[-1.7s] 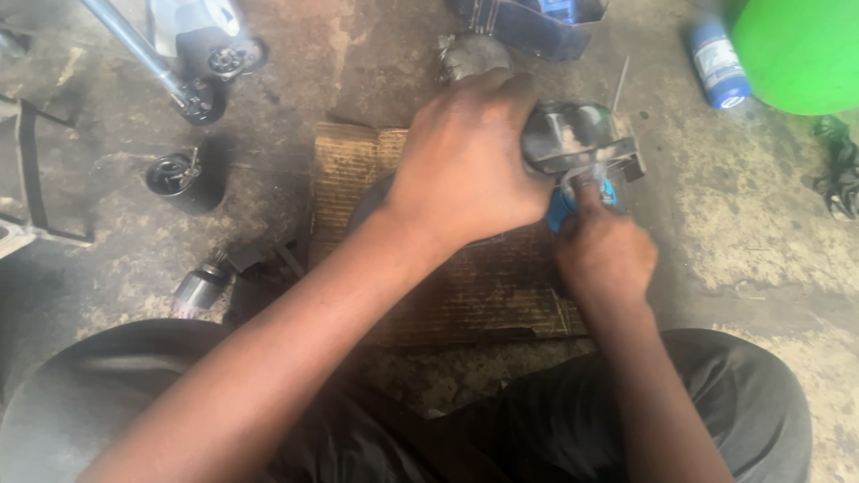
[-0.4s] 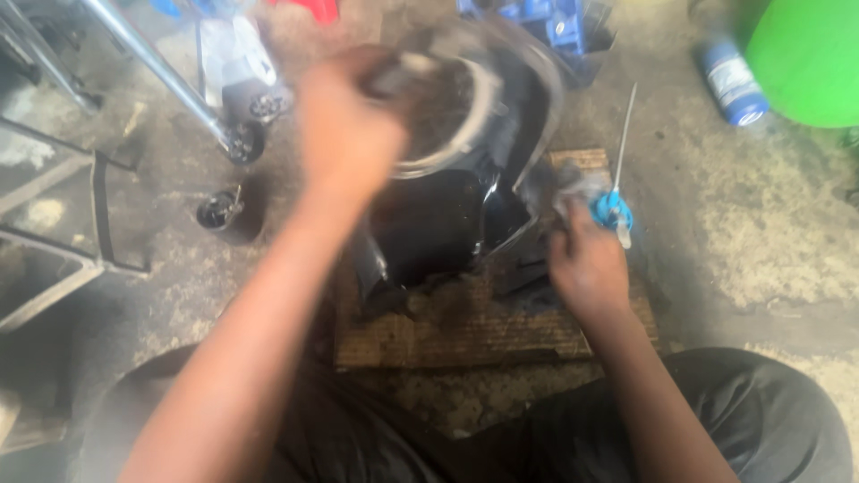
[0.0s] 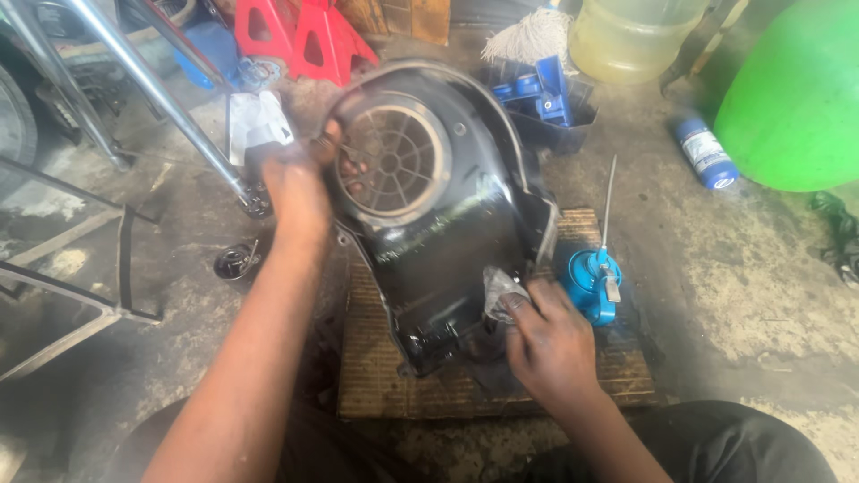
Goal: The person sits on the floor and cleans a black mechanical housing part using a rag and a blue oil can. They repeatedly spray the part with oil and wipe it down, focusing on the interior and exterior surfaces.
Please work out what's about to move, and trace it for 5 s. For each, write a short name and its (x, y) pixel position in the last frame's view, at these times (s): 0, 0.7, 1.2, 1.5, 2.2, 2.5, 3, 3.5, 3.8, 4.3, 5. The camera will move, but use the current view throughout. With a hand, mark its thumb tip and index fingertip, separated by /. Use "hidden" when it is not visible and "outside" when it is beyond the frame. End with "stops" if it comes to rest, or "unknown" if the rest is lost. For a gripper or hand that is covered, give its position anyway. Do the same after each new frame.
black housing cover with round grille: (436, 215) (500, 227) (499, 211) (500, 217) (525, 230) (510, 242) (515, 236) (522, 179) (497, 165) (465, 293) (469, 315)
dark grey rag: (502, 298) (531, 252) (567, 309) (547, 264) (481, 290) (567, 333) (548, 290) (546, 309) (530, 304) (509, 313) (503, 326)
left hand: (332, 127)/(341, 148) (425, 168)/(428, 170) (398, 147)/(404, 150) (400, 150)/(407, 157) (433, 181)/(434, 179) (402, 164)/(412, 178) (417, 175)/(421, 180) (385, 120)/(397, 103) (362, 117)/(371, 104) (435, 202)/(430, 207) (440, 241)/(441, 231)
right hand: (516, 323)/(508, 294) (498, 290)/(517, 270) (477, 341)/(475, 321) (554, 280)/(557, 266) (487, 304)/(468, 295) (500, 360)/(485, 344) (558, 296)/(556, 284) (525, 326)/(518, 310) (523, 353)/(506, 329) (517, 287)/(513, 276) (507, 268)/(506, 260)

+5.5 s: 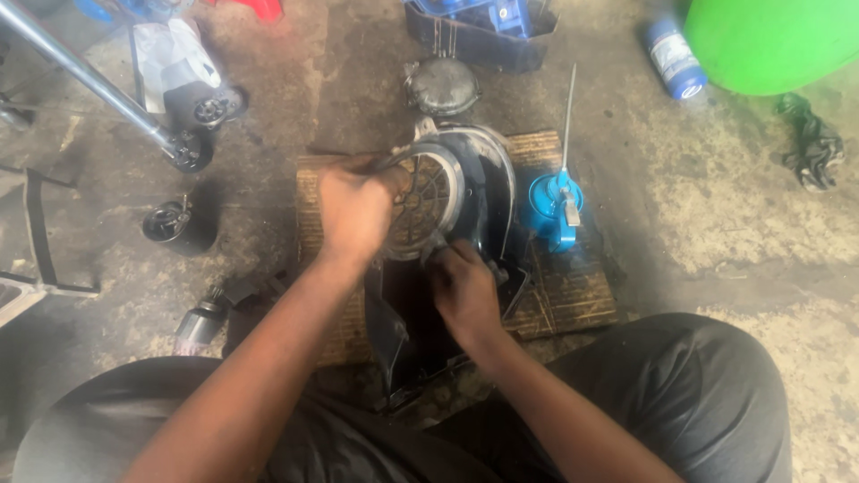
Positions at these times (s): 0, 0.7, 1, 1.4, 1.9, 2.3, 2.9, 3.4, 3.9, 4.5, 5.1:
black housing cover with round grille: (436, 258) (429, 245) (441, 252) (442, 245) (442, 245) (413, 160) (419, 146) (469, 172) (499, 204) (457, 286) (458, 282)
dark grey rag: (440, 255) (465, 276) (485, 256) (459, 280) (469, 292) (485, 265) (483, 275) (480, 260) (442, 283) (484, 260) (488, 266)
left hand: (397, 180)/(403, 168) (384, 171)/(391, 168) (391, 173)/(399, 170) (413, 168)/(414, 147) (421, 161)/(421, 147) (270, 136)/(288, 122) (265, 153)/(291, 135) (339, 161)/(358, 145) (391, 170)/(404, 142) (405, 194)/(411, 185) (399, 202)/(406, 172)
right hand: (443, 274)/(437, 265) (477, 280)/(469, 259) (498, 246)/(490, 213) (466, 287)/(471, 280) (480, 293)/(488, 298) (501, 275)/(484, 268) (489, 325)/(479, 282) (495, 276)/(483, 240) (453, 286)/(439, 251) (503, 226)/(503, 208) (504, 235)/(509, 196)

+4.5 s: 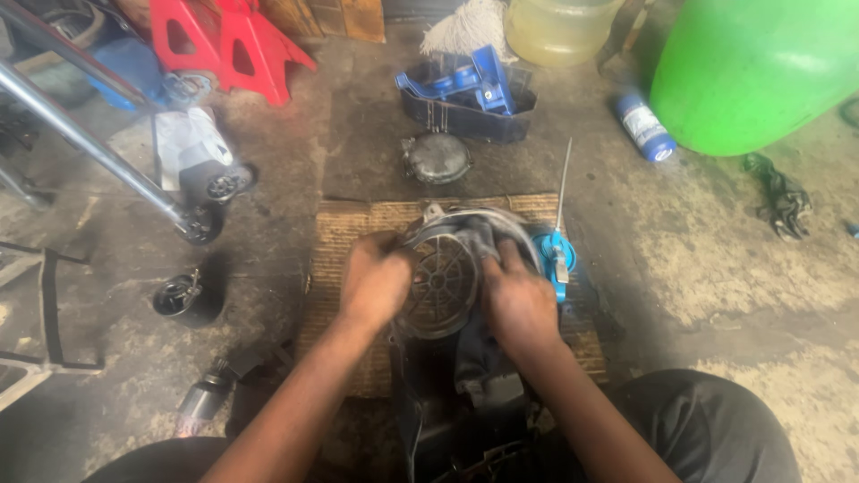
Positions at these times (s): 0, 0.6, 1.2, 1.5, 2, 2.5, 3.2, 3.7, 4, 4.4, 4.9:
black housing cover with round grille: (456, 342) (457, 339) (457, 341) (455, 338) (457, 343) (482, 339) (468, 346) (467, 346) (433, 317) (392, 280) (429, 310)
dark grey rag: (479, 315) (483, 319) (487, 320) (483, 309) (492, 312) (464, 260) (443, 248) (479, 277) (494, 305) (566, 311) (473, 269)
left hand: (404, 257)/(408, 247) (399, 264)/(403, 235) (407, 267)/(415, 242) (405, 264)/(411, 235) (407, 271)/(399, 232) (416, 278)/(420, 248) (416, 274)/(420, 240) (420, 273)/(422, 245) (368, 240)/(374, 218) (306, 206)/(315, 204) (349, 211)/(362, 220)
right hand: (495, 282)/(494, 265) (496, 289)/(498, 252) (508, 296)/(496, 273) (501, 285)/(485, 267) (494, 282)/(475, 250) (452, 293)/(433, 262) (469, 284)/(434, 241) (490, 288)/(493, 255) (528, 290)/(506, 274) (598, 259)/(568, 248) (469, 282)/(464, 249)

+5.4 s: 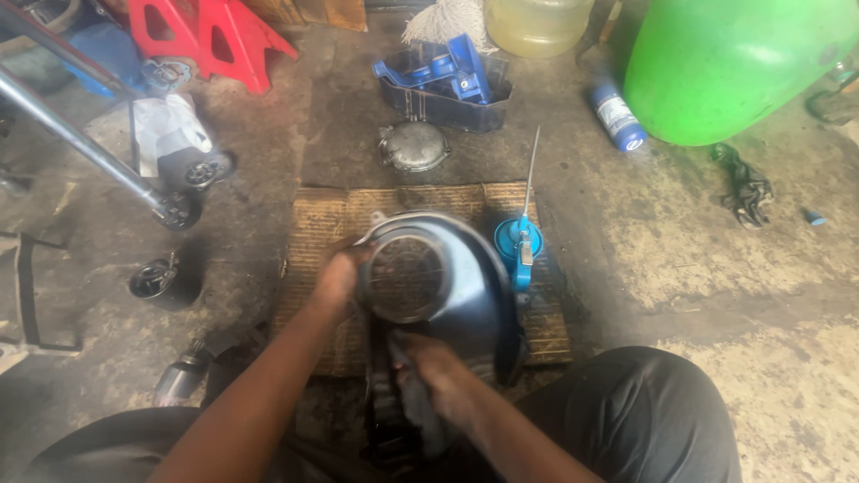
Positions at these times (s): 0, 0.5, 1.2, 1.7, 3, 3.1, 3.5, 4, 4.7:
black housing cover with round grille: (436, 329) (437, 332) (425, 336) (406, 322) stops
dark grey rag: (416, 396) (450, 349) (487, 304) (485, 304) (461, 288) (463, 298) (491, 288) (684, 266) (609, 267)
blue oil can with long spout: (518, 243) (518, 243) (518, 243) (518, 243) (518, 243) (518, 243) (518, 243) (507, 254) (538, 258)
left hand: (369, 244)/(375, 237) (378, 248)/(384, 241) (347, 256)/(350, 242) (465, 252)/(467, 217) (471, 267)/(460, 261) (471, 263)/(458, 261) (494, 282)/(479, 278) (514, 257)/(515, 300) (523, 192)/(503, 197)
right hand: (406, 343)/(393, 343) (463, 299)/(447, 314) (492, 265)/(478, 243) (497, 243)/(481, 237) (484, 248)/(485, 240) (486, 246)/(482, 241) (511, 243)/(508, 230) (725, 236)/(727, 225) (654, 227)/(652, 218)

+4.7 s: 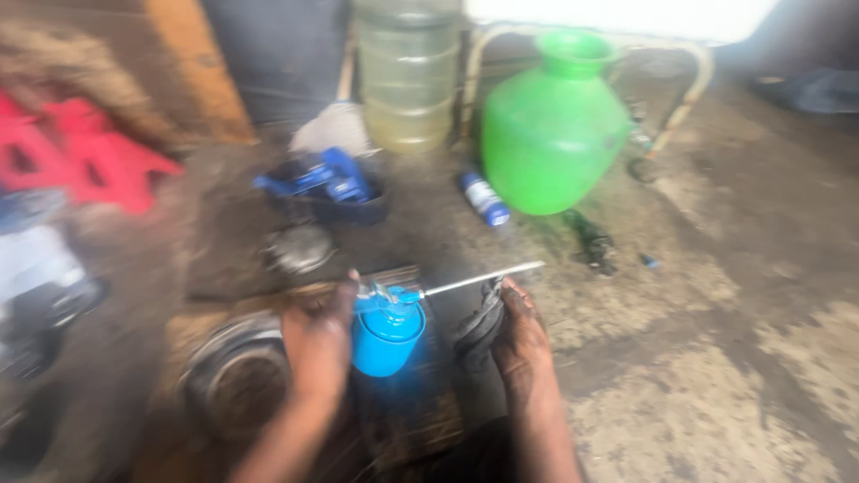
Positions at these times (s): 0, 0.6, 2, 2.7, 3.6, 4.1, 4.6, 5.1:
black housing cover with round grille: (262, 409) (262, 409) (262, 409) (262, 409) (262, 409) (262, 409) (276, 449) (280, 473)
dark grey rag: (481, 326) (378, 369) (375, 367) (378, 366) (454, 326) (455, 318) (478, 328) (472, 349)
blue oil can with long spout: (387, 333) (172, 399) (164, 380) (173, 378) (316, 326) (395, 303) (404, 307) (404, 307)
left hand: (351, 281)/(345, 285) (136, 354)/(145, 367) (138, 343)/(151, 370) (146, 345)/(159, 373) (273, 297)/(274, 308) (376, 279)/(373, 288) (250, 337)/(238, 325) outside
right hand: (508, 286)/(508, 278) (386, 329)/(383, 316) (387, 314)/(381, 305) (392, 314)/(387, 302) (481, 283)/(477, 265) (484, 279)/(477, 264) (505, 284)/(498, 271) (501, 297)/(494, 285)

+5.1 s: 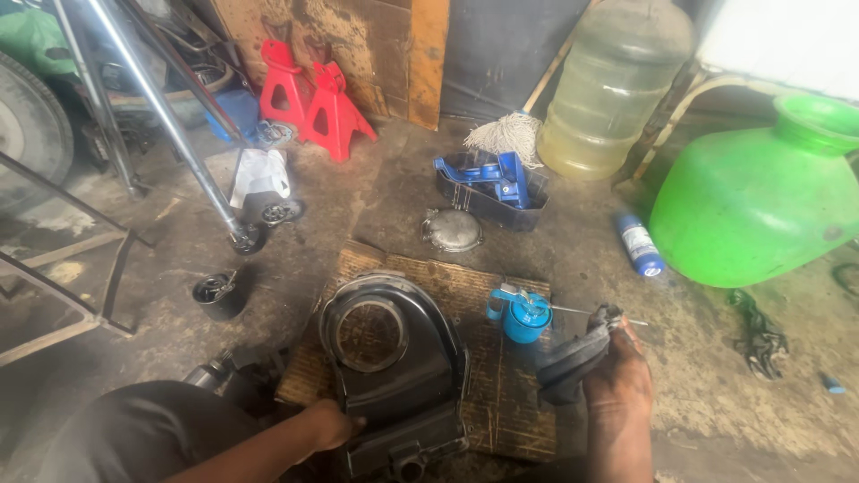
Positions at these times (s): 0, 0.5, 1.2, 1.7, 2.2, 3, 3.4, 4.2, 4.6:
black housing cover with round grille: (396, 380) (350, 356) (380, 325) (380, 325) (380, 325) (382, 334) (382, 313) (388, 265) (414, 260)
dark grey rag: (574, 360) (531, 366) (481, 349) (488, 352) (485, 353) (480, 354) (476, 350) (410, 334) hidden
left hand: (379, 397)/(356, 433) (318, 310)/(315, 302) (319, 266)/(319, 265) (256, 311)/(238, 311) (482, 438)/(493, 357) (317, 314)/(295, 316) (311, 280)/(316, 274) (369, 243)/(383, 218) (385, 253)/(397, 229)
right hand: (619, 324)/(615, 312) (559, 324)/(555, 311) (493, 313)/(490, 303) (507, 316)/(506, 306) (508, 331)/(510, 319) (504, 318)/(506, 306) (497, 313)/(498, 302) (415, 344)/(412, 327) (415, 361)/(411, 356)

